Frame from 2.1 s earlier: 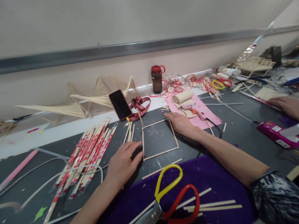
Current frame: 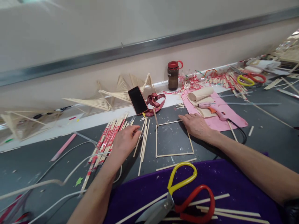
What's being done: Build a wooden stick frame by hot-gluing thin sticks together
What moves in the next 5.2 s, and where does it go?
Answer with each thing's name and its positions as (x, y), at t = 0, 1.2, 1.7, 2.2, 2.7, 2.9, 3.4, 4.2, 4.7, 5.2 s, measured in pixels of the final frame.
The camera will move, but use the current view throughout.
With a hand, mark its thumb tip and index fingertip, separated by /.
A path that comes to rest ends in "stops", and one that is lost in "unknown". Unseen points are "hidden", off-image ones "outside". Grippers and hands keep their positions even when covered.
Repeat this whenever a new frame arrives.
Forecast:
bundle of bare wooden sticks: (143, 138) (128, 137) (131, 143) (127, 178) (134, 173) (137, 175) (137, 178) (132, 198) (131, 202) (131, 199)
square wooden stick frame: (173, 138) (174, 140) (174, 140) (174, 139) (173, 138) (173, 139) (171, 139) (168, 144) (166, 142) (167, 141)
left hand: (139, 131)/(140, 128) (130, 130)/(130, 131) (136, 129)/(138, 129) (136, 172)/(133, 176) (132, 177)/(132, 161) (134, 179)/(135, 161) (137, 183)/(137, 172) (132, 198)/(134, 181) (132, 199)/(135, 184) (135, 188)/(135, 177)
right hand: (185, 122)/(179, 117) (184, 124)/(180, 119) (184, 124)/(181, 121) (184, 123)/(180, 120) (184, 123)/(181, 120) (185, 122)/(181, 119) (180, 128)/(178, 127) (177, 160)/(179, 158) (177, 156)/(178, 156) (180, 154)/(181, 154)

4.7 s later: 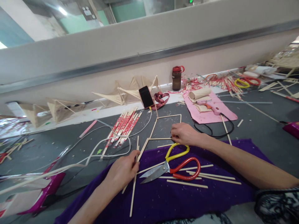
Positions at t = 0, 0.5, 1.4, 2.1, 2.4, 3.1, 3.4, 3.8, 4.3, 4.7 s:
bundle of bare wooden sticks: (136, 166) (137, 164) (136, 158) stops
left hand: (137, 162)/(140, 155) (140, 155)/(140, 150) (148, 135)/(147, 135) (155, 125)/(155, 121) (157, 124)/(157, 120) (159, 117)/(157, 117) stops
right hand: (174, 137)/(175, 138) (176, 136)/(178, 137) (160, 130)/(159, 129) (178, 117)/(178, 112) (182, 118)/(179, 113) (183, 111)/(181, 110) (182, 112)/(179, 111) (182, 113)/(178, 111) (182, 114)/(178, 112) (179, 116)/(181, 111)

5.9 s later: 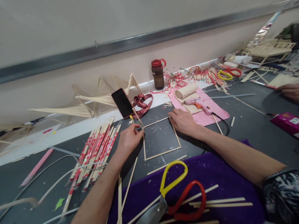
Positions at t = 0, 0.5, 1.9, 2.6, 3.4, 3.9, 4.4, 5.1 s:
bundle of bare wooden sticks: (122, 193) (122, 193) (122, 193) (120, 202) (123, 191) (152, 194) (124, 168) (111, 158)
single thin wooden stick: (167, 164) (167, 164) (167, 164) (167, 164) (167, 164) (167, 164) (167, 164) (171, 160)
left hand: (143, 132)/(141, 128) (142, 133)/(142, 129) outside/(109, 205) (117, 220)/(117, 200) (121, 206)/(131, 208) (163, 185)/(167, 189) (132, 157)/(135, 159) (113, 147)/(119, 146)
right hand: (171, 119)/(171, 117) (169, 123)/(169, 120) (170, 123)/(165, 115) (186, 159)/(185, 160) (181, 156)/(177, 152) (153, 128)/(137, 139) (160, 134)/(157, 137) (189, 155)/(189, 155)

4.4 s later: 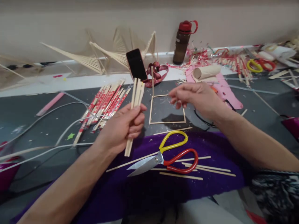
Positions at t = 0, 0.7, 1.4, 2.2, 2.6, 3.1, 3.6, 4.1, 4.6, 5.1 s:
bundle of bare wooden sticks: (134, 117) (123, 107) (124, 109) (133, 111) (131, 120) (134, 129) (137, 123) (142, 115) stops
single thin wooden stick: (173, 131) (173, 129) (190, 115) (183, 116) (186, 114) (187, 112) (201, 99) (192, 110) (182, 109) (159, 77)
left hand: (144, 108)/(147, 110) (126, 96)/(132, 98) (134, 111)/(137, 114) (135, 115)/(135, 115) (127, 125)/(129, 121) (133, 130)/(131, 124) (172, 119)/(173, 121) (197, 109)/(194, 109) (184, 101)/(184, 104) (161, 75)/(162, 77)
right hand: (177, 93)/(171, 98) (192, 128)/(191, 129) (193, 120)/(189, 120) (190, 123)/(188, 124) (190, 121)/(188, 122) (190, 120)/(187, 122) (195, 108)/(190, 109) (191, 117)/(187, 124) (186, 129)/(181, 131) (181, 147)/(185, 147)

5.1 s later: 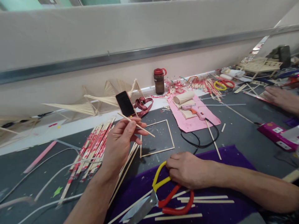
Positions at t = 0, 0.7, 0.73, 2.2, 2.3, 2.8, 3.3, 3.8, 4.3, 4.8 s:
single thin wooden stick: (136, 124) (156, 135) (157, 134) (152, 132) (152, 132) (153, 132) (152, 132) (136, 125) (127, 123) (127, 122)
pink hot glue gun: (195, 111) (195, 111) (195, 111) (195, 109) (195, 109) (195, 110) (196, 108) (193, 98) (173, 119) (171, 122)
left hand: (137, 122)/(141, 121) (161, 135)/(162, 134) (161, 136)/(163, 134) (165, 138)/(165, 138) (165, 138)/(165, 137) (166, 138)/(166, 137) (165, 138)/(165, 137) (150, 128)/(151, 127) (139, 124)/(139, 123) (138, 123)/(138, 124)
right hand: (173, 179)/(178, 178) (172, 148)/(167, 145) (172, 149)/(166, 146) (201, 108)/(202, 113) (201, 110)/(202, 115) (199, 111)/(202, 114) (195, 111)/(198, 111) (195, 106)/(191, 103) (178, 126)/(175, 121) (175, 130)/(174, 126)

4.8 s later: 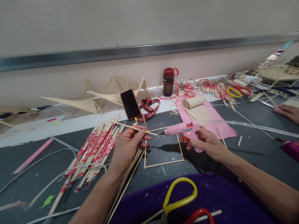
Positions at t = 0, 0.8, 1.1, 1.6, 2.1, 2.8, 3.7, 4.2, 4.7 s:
right hand: (189, 141)/(186, 136) (189, 141)/(188, 140) (189, 140)/(189, 141) stops

